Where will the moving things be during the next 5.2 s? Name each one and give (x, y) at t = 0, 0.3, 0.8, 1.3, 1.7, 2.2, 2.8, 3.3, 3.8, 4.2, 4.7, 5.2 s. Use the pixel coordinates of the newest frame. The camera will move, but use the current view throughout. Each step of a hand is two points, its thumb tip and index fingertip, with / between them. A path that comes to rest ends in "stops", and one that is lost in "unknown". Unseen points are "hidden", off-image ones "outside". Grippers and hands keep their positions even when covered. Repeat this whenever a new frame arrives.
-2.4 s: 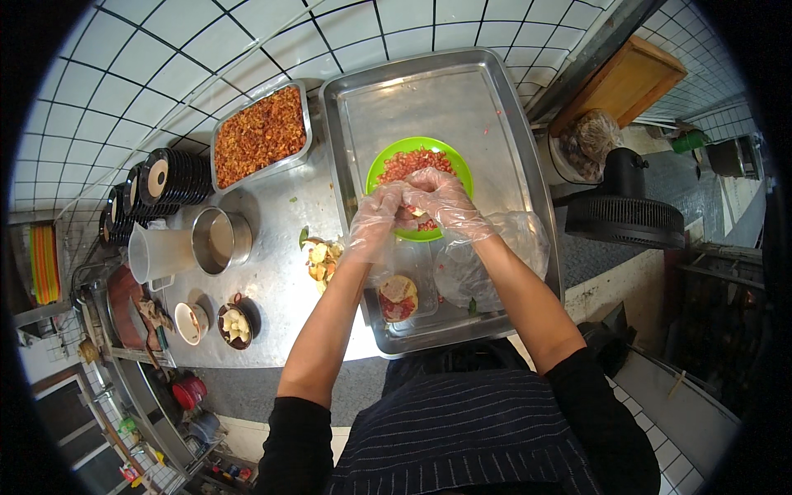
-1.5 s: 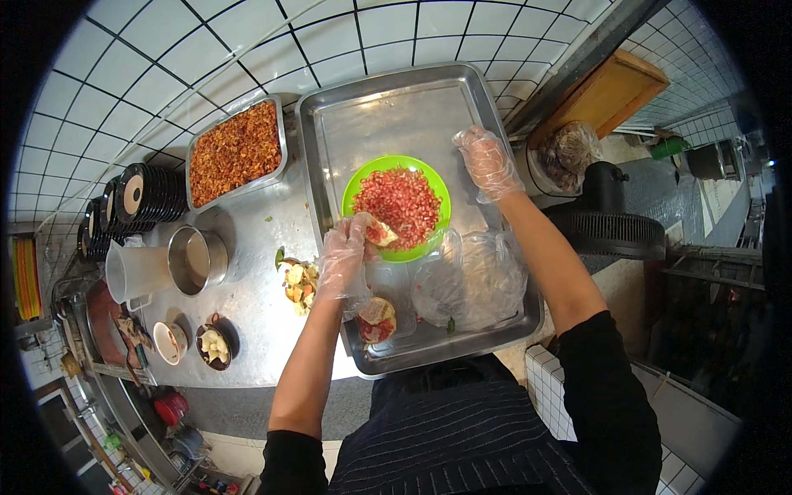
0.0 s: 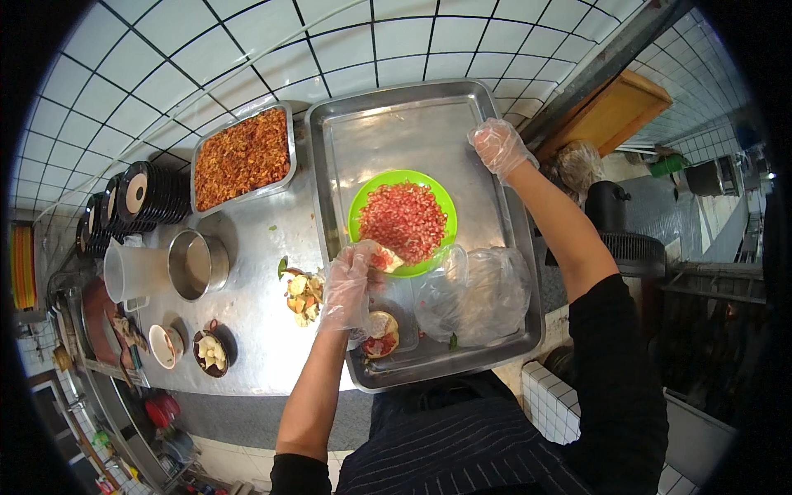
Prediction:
pomegranate segment: (385, 259) (382, 250) (383, 236) (383, 246) (379, 240) (384, 239) (382, 235) (383, 243) (380, 246) (384, 252) (390, 252) (396, 252)
left hand: (369, 245)/(374, 249) (367, 239)/(371, 241) (384, 232)/(384, 233) (382, 246)/(383, 245) (382, 242)/(377, 244) (372, 233)/(380, 238) (372, 226)/(386, 231) (375, 233)/(376, 238) (377, 238)/(375, 244) (386, 243)/(388, 246) (373, 250)/(373, 246) (390, 251)/(387, 251)
right hand: (477, 139)/(484, 142) (439, 167)/(439, 162) (401, 237)/(400, 231) (402, 245)/(395, 242) (388, 246)/(388, 235) (397, 236)/(386, 234) (397, 235)/(387, 231) (407, 231)/(403, 229) (428, 208)/(424, 200) (372, 235)/(373, 231) (321, 266)/(318, 255) (405, 242)/(401, 242)

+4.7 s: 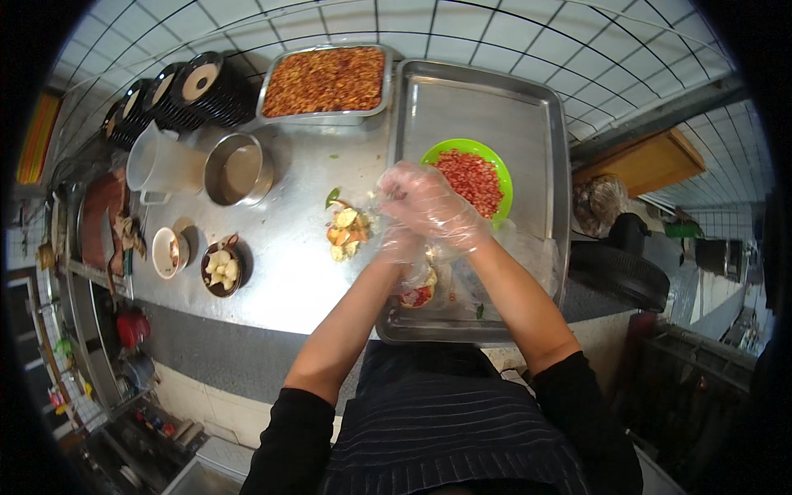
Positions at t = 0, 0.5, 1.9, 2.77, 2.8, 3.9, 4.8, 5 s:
pomegranate segment: (454, 209) (461, 210) (450, 193) (450, 204) (449, 205) (448, 202) (449, 211) (450, 211)
left hand: (438, 203)/(436, 200) (456, 206)/(451, 207) (450, 187)/(439, 189) (447, 191)/(445, 196) (446, 192)/(444, 196) (447, 190)/(441, 194) (447, 202)/(442, 205) (445, 199)/(442, 205)
right hand: (392, 199)/(391, 188) (473, 202)/(467, 202) (457, 202)/(464, 186) (459, 208)/(458, 199) (458, 208)/(458, 199) (476, 189)/(470, 189) (493, 161)/(490, 153) (496, 156)/(494, 151)

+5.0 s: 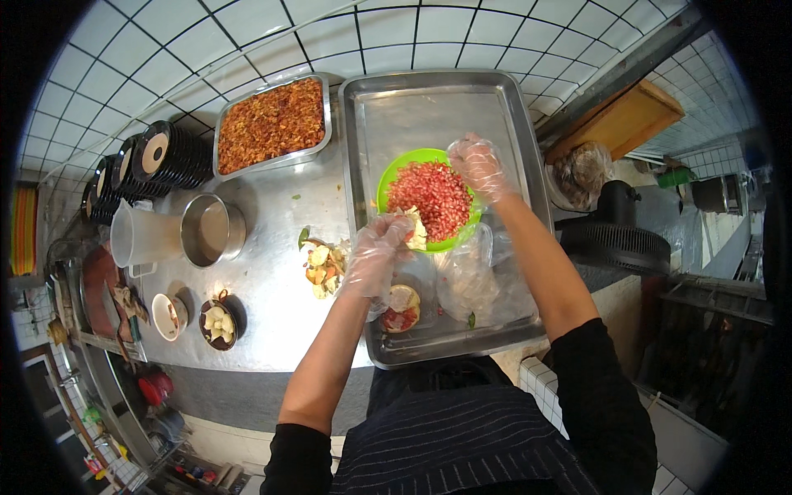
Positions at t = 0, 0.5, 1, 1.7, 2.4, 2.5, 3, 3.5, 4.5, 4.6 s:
pomegranate segment: (415, 229) (417, 218) (420, 208) (436, 217) (424, 209) (422, 209) (427, 212) (428, 219) (428, 212) (430, 211)
left hand: (405, 219)/(407, 224) (401, 242)/(397, 230) (419, 222)/(415, 201) (426, 204)/(425, 201) (415, 203)/(412, 200) (416, 205)/(412, 202) (416, 205)/(412, 202) (419, 209)/(415, 205) stops
right hand: (455, 157)/(452, 152) (332, 229)/(332, 223) (429, 183)/(426, 180) (443, 201)/(438, 199) (433, 210)/(434, 196) (432, 207)/(433, 197) (435, 204)/(430, 202) (434, 208)/(430, 209) (456, 186)/(451, 182) (456, 183)/(449, 178)

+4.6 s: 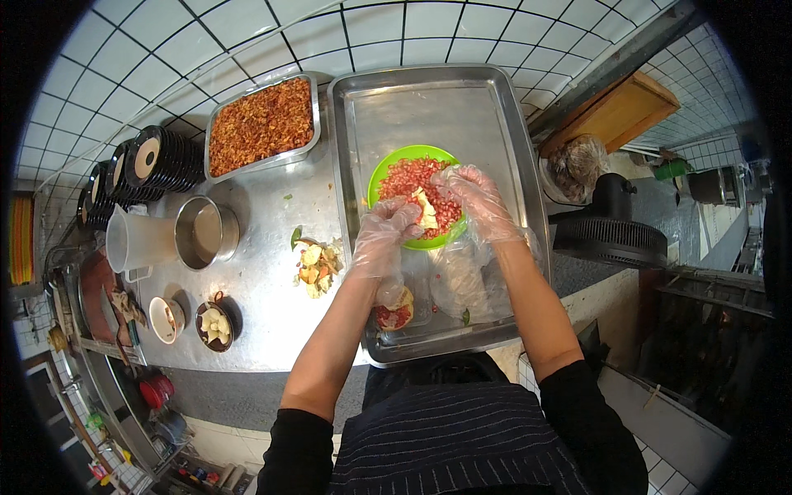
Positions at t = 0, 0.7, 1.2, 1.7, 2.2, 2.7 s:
left hand: (413, 207)/(409, 205) (414, 213)/(416, 202) (416, 206)/(418, 201) (404, 211)/(408, 200) (410, 198)/(407, 193) (434, 197)/(423, 186)
right hand: (448, 178)/(442, 174) (322, 245)/(324, 238) (312, 258)/(308, 242) (307, 238)/(302, 228) (431, 191)/(426, 188) (445, 190)/(444, 192)

